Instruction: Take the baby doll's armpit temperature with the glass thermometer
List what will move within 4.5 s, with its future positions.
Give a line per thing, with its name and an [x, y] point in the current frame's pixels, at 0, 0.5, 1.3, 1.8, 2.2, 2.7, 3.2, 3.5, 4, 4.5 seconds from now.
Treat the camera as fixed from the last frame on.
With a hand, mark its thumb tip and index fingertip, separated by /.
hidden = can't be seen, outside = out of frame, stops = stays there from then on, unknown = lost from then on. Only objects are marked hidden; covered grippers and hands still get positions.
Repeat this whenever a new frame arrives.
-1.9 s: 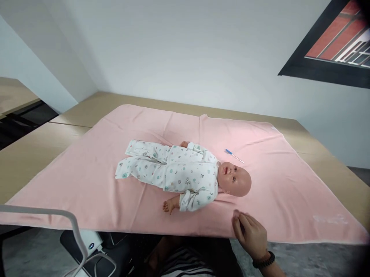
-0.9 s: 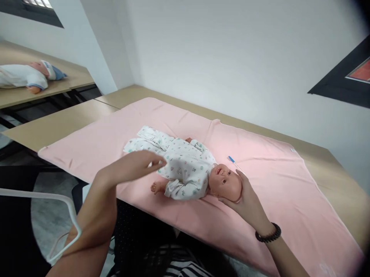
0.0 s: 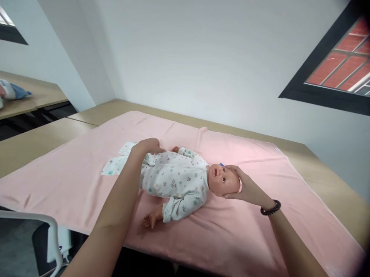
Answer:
left hand: [162, 154]/[155, 155] [158, 155]/[158, 153] [192, 167]/[191, 170] [197, 171]/[196, 176] [199, 170]/[195, 176] [197, 174]/[193, 175] [197, 173]/[197, 175] [195, 172]/[192, 173] [198, 173]/[198, 173] [184, 169]/[184, 174]
right hand: [225, 195]/[225, 167] [202, 170]/[203, 171] [205, 186]/[204, 186] [206, 175]/[205, 176] [206, 172]/[205, 175] [205, 173]/[204, 176] [206, 173]/[205, 176] [205, 172]/[205, 175] [206, 173]/[206, 175] [185, 185]/[182, 183]

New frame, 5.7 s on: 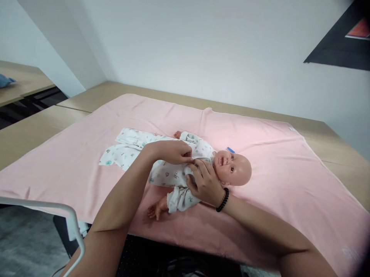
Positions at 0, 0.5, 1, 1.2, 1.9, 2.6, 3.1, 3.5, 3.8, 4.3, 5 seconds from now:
left hand: [191, 161]/[187, 163] [184, 161]/[186, 162] [184, 161]/[186, 161] [182, 156]/[180, 159] [173, 153]/[173, 156] [167, 156]/[175, 160] [168, 163]/[172, 162] [166, 163]/[172, 161] [168, 162]/[172, 161] [173, 160]/[170, 164] [167, 160]/[170, 161]
right hand: [189, 177]/[188, 166] [189, 176]/[187, 165] [190, 175]/[189, 163] [189, 176]/[187, 161] [188, 176]/[185, 160] [175, 191]/[171, 169] [173, 194]/[170, 170] [173, 192]/[170, 170] [174, 192]/[171, 169] [173, 190]/[171, 167] [174, 190]/[173, 166]

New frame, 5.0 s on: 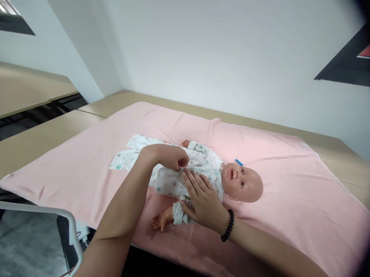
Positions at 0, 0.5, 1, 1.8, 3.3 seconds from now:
glass thermometer with blue end: [241, 165] [241, 165] [241, 165] hidden [217, 138]
left hand: [177, 169]/[179, 170] [175, 172]/[175, 170] [175, 174]/[174, 171] [167, 163]/[171, 161] [194, 134]/[197, 121]
right hand: [182, 202]/[182, 176] [182, 201]/[182, 176] [182, 201]/[183, 176] [188, 203]/[185, 178] [244, 146]/[236, 143]

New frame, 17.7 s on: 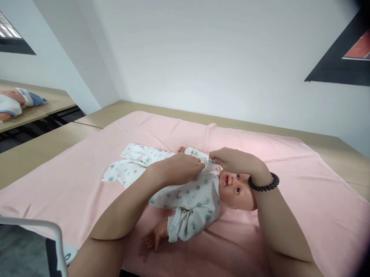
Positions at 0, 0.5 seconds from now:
left hand: [192, 172]/[193, 176] [188, 172]/[185, 182]

